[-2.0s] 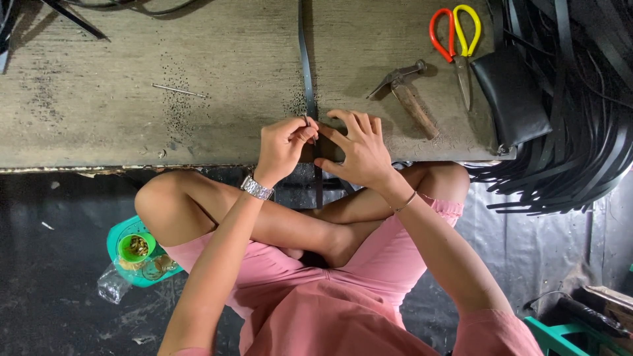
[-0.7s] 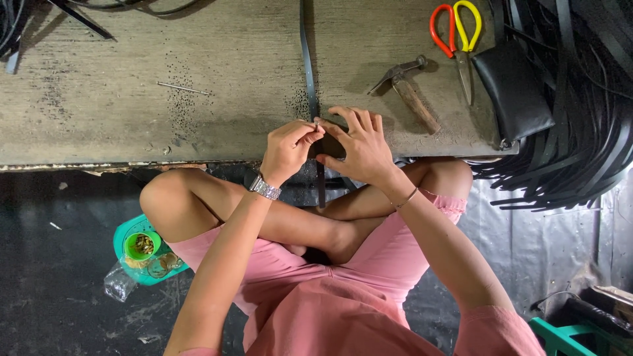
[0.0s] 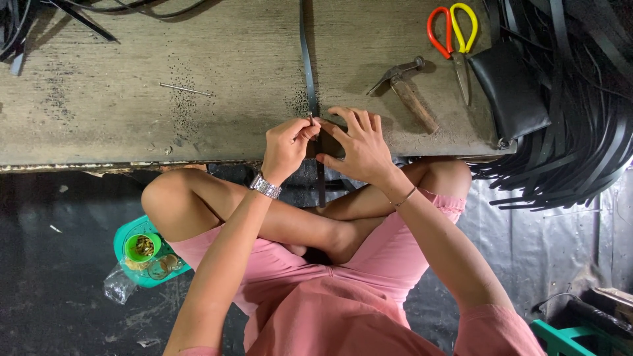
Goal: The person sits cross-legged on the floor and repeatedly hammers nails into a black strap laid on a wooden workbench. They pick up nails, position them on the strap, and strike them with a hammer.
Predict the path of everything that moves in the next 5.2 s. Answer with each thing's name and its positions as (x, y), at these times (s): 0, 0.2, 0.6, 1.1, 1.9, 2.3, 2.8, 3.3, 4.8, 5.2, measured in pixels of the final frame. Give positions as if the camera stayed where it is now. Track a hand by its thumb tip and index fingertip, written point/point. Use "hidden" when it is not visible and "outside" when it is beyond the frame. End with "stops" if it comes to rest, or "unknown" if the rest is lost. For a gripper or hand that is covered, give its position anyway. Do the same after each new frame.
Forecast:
wooden-handled hammer: (405, 92) (405, 92) (405, 92) (405, 92) (408, 89) (371, 127) (358, 129) (357, 127) (410, 86) (410, 86)
thin metal nail-like punch: (313, 123) (313, 122) (313, 121) (316, 125) (320, 122) (324, 124) (327, 129) (328, 131) (321, 124) (307, 111)
left hand: (317, 125)/(315, 130) (318, 125)/(315, 129) (319, 125)/(316, 130) (322, 129)/(316, 134) (326, 128)/(320, 133) (330, 129)/(322, 135) (332, 131)/(328, 140) (330, 129)/(330, 142) (329, 126)/(323, 131) (311, 105)/(316, 118)
right hand: (316, 156)/(322, 124) (317, 157)/(319, 122) (317, 156)/(319, 122) (318, 158)/(321, 123) (404, 101)/(421, 97) (368, 149)/(382, 143) (362, 152)/(375, 146) (359, 153)/(377, 149) (320, 137)/(321, 120) (313, 141)/(323, 123)

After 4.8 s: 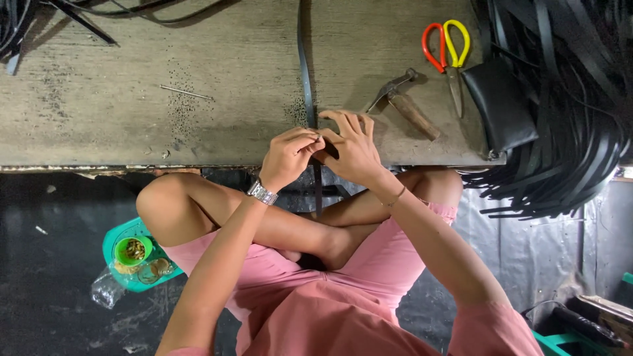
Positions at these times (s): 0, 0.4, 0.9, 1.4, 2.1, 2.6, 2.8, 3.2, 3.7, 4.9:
wooden-handled hammer: (404, 103) (404, 103) (404, 103) (404, 103) (404, 103) (404, 103) (404, 103) (404, 103) (404, 103) (358, 146)
thin metal nail-like punch: (318, 138) (305, 125) (278, 117) (297, 127) (306, 130) (310, 130) (310, 130) (314, 131) (322, 133) (328, 141)
long black strap: (307, 88) (311, 92) (311, 90) (313, 77) (316, 82) stops
left hand: (326, 141)/(320, 145) (308, 119)/(314, 132) (274, 106)/(286, 118) (301, 119)/(308, 128) (314, 129)/(319, 133) (318, 131)/(320, 135) (318, 131)/(320, 135) (323, 134)/(322, 141) (325, 137)/(323, 145) (327, 144)/(328, 149)
right hand: (316, 151)/(318, 134) (310, 155)/(320, 138) (309, 172)/(312, 128) (314, 163)/(316, 134) (310, 167)/(315, 131) (309, 166)/(314, 129) (310, 167)/(316, 130) (311, 167)/(317, 128) (340, 142)/(339, 116) (357, 166)/(368, 155)

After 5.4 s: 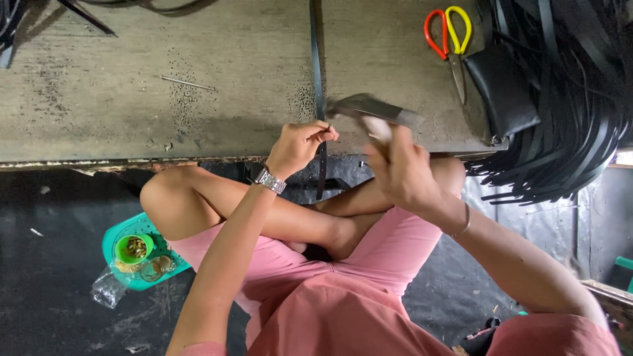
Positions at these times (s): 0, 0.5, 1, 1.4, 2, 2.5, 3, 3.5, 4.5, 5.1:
wooden-handled hammer: (378, 131) (367, 127) (400, 117) (404, 88) stops
thin metal nail-like punch: (329, 128) (333, 132) (327, 127) (328, 128) (311, 107) (306, 113) (308, 110) (299, 103) (301, 105) (313, 113)
left hand: (335, 134)/(333, 138) (337, 133)/(334, 139) (336, 134)/(336, 140) (334, 130)/(331, 130) (312, 99)/(312, 105) (311, 108)/(311, 109) (310, 109)/(314, 109) (297, 99)/(303, 99) (302, 101)/(306, 101) (318, 111)/(320, 114)
right hand: (374, 153)/(388, 149) (363, 155)/(386, 151) (391, 144)/(411, 150) (369, 122)/(370, 101) (322, 141)/(333, 125) (322, 147)/(329, 117) (324, 146)/(330, 122) (330, 130)/(325, 100) (315, 146)/(324, 118) (317, 152)/(323, 110)

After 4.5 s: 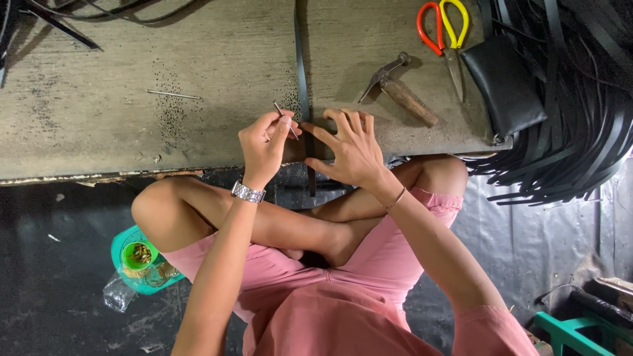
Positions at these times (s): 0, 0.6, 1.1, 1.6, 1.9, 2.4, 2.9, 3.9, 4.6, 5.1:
wooden-handled hammer: (398, 91) (398, 91) (398, 91) (398, 91) (398, 91) (398, 91) (398, 91) (352, 141) (384, 138) (345, 152)
thin metal nail-like punch: (286, 120) (299, 127) (301, 127) (304, 128) (306, 128) (308, 131) (313, 130) (317, 139) stops
left hand: (286, 116)/(291, 114) (303, 125)/(306, 127) (307, 128)/(311, 129) (312, 130)/(312, 132) (313, 132)/(312, 135) (314, 134)/(313, 140) (318, 136)/(316, 142) (319, 138)/(319, 146) (323, 141)/(324, 151) (322, 142)/(322, 149)
right hand: (303, 161)/(312, 131) (306, 166)/(309, 122) (306, 167)/(314, 126) (307, 167)/(313, 124) (309, 169)/(311, 123) (309, 168)/(311, 122) (373, 120)/(376, 99) (357, 165)/(376, 167) (368, 163)/(394, 159) (373, 173)/(389, 192)

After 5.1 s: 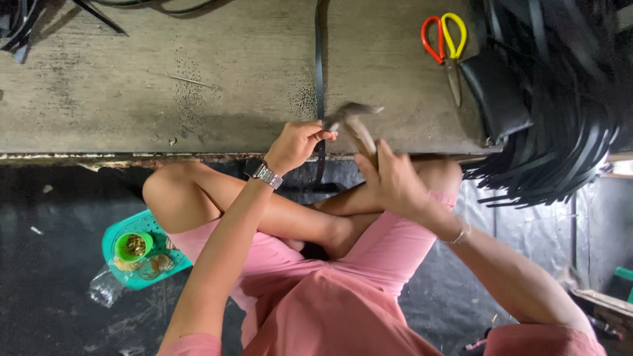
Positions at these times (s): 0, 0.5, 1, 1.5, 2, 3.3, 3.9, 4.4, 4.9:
wooden-handled hammer: (360, 134) (491, 153) (407, 99) (399, 95) stops
thin metal nail-like punch: (327, 132) (327, 130) (327, 127) (324, 123) (302, 106) (316, 117) stops
left hand: (331, 133)/(330, 141) (330, 134)/(332, 140) (333, 132)/(332, 139) (331, 125)/(329, 131) (304, 98)/(309, 104) (323, 119)/(325, 122) (324, 120)/(326, 125) (326, 122)/(326, 125) (329, 124)/(324, 130)
right hand: (386, 154)/(398, 176) (473, 163)/(491, 158) (401, 118)/(418, 113) (326, 142)/(332, 127) (319, 146)/(328, 125) (325, 152)/(337, 133) (324, 151)/(338, 133) (325, 151)/(333, 129) (323, 151)/(332, 125)

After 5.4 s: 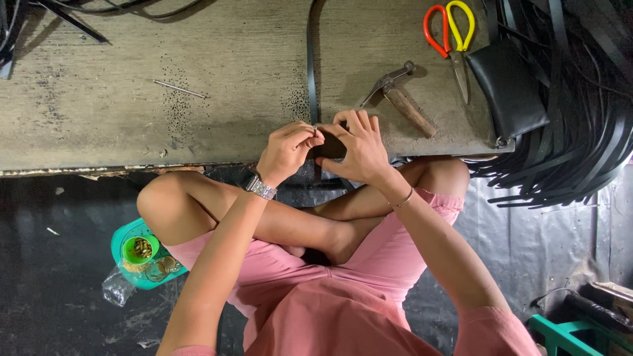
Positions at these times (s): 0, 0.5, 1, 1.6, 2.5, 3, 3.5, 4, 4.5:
wooden-handled hammer: (399, 98) (406, 101) (353, 144) (353, 145) (384, 94) stops
thin metal nail-like punch: (315, 131) (319, 133) (319, 144) (321, 145) (321, 136) (308, 126) (312, 128) stops
left hand: (323, 135)/(317, 143) (320, 135)/(318, 143) (322, 139)/(321, 149) (326, 147)/(326, 161) (327, 138)/(325, 146) (312, 120)/(316, 131) (321, 129)/(323, 136) stops
right hand: (321, 159)/(326, 127) (401, 119)/(417, 115) (361, 166)/(382, 166) (360, 168)/(376, 166) (325, 152)/(325, 129) (316, 163)/(321, 134) (316, 161)/(332, 140) (315, 160)/(330, 138) (315, 160)/(328, 137)

